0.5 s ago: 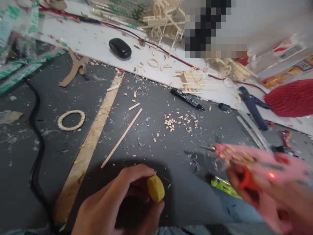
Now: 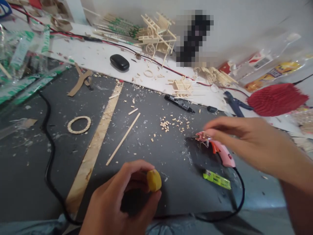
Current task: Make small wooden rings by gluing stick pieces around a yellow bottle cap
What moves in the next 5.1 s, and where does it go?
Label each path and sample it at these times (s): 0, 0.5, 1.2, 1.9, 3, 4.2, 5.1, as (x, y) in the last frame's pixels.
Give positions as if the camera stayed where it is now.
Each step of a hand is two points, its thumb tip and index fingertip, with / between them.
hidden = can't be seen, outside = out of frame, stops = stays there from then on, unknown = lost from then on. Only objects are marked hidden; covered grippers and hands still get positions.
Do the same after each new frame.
yellow bottle cap: (154, 180) (154, 184) (154, 186) (155, 187) (156, 189) (157, 190) (157, 186)
left hand: (147, 187)/(154, 172) (149, 192)/(154, 176) (151, 191)/(154, 186) (150, 188)/(156, 185) (148, 185)/(157, 180) (150, 187)/(159, 185) (149, 190)/(158, 179)

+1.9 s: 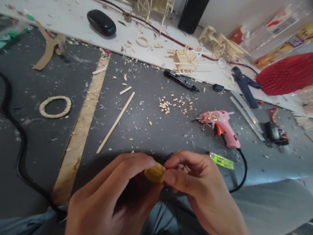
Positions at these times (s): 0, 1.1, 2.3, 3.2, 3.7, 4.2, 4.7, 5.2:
yellow bottle cap: (155, 174) (156, 175) (158, 177) (157, 172) (159, 173) (163, 176) stops
left hand: (149, 175)/(157, 171) (148, 172)/(158, 166) (150, 174)/(160, 171) (149, 176)/(158, 165) (153, 176)/(160, 167) (153, 181)/(169, 184) (150, 182)/(170, 183) (151, 187)/(169, 189)
right hand: (154, 187)/(165, 174) (157, 179)/(165, 173) (156, 185)/(163, 177) (165, 174)/(166, 164) (162, 178)/(166, 166) (166, 178)/(171, 172) (168, 183)/(174, 171) (163, 187)/(171, 174)

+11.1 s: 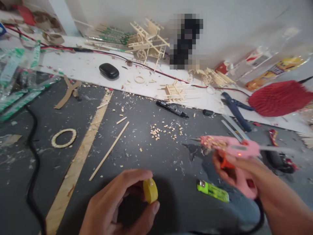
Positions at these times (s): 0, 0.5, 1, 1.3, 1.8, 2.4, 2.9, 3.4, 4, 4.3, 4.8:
yellow bottle cap: hidden (150, 198) (148, 199) (148, 198) (148, 198) (147, 201) (147, 202) (145, 205) (144, 203) stops
pink hot glue gun: (236, 153) (213, 144) stops
small wooden stick piece: hidden hidden hidden (157, 139) (166, 142) (164, 204) (153, 201) (153, 200) (153, 199) (152, 196) (152, 195)
right hand: (217, 148)/(214, 158) (204, 141)/(203, 146) (163, 138)/(159, 141) (162, 138)/(159, 143) (170, 143)/(167, 150) (154, 215)/(164, 200) (144, 215)/(156, 203) (140, 216)/(153, 204) (149, 202)/(155, 203) (145, 209)/(153, 201) (144, 207)/(152, 203)

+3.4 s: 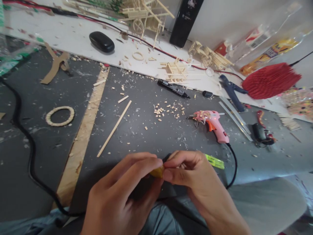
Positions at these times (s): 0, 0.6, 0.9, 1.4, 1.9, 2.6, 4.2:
yellow bottle cap: (157, 172) (157, 170) (157, 170) (157, 170) (156, 170) (160, 171) (165, 175)
left hand: (151, 171)/(162, 169) (150, 170)/(161, 167) (151, 170)/(163, 161) (152, 172)/(162, 161) (149, 180)/(156, 159) (169, 172)/(168, 162) (155, 180)/(176, 170)
right hand: (155, 180)/(165, 170) (162, 169)/(166, 170) (158, 175)/(165, 168) (156, 174)/(164, 169) (165, 167)/(166, 155) (163, 173)/(169, 168) (220, 126)/(216, 128)

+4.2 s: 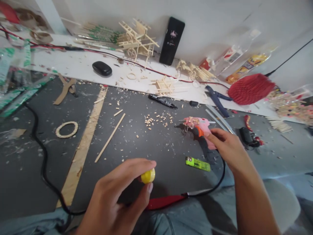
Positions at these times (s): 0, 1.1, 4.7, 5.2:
yellow bottle cap: (148, 175) (166, 163) (164, 173) (163, 172)
pink hot glue gun: (202, 128) (242, 162) hidden hidden
left hand: (141, 180)/(156, 169) (167, 166)/(168, 154) (169, 181)/(167, 164) (168, 180)/(166, 164)
right hand: (204, 132)/(202, 134) (233, 170)/(219, 167) unknown

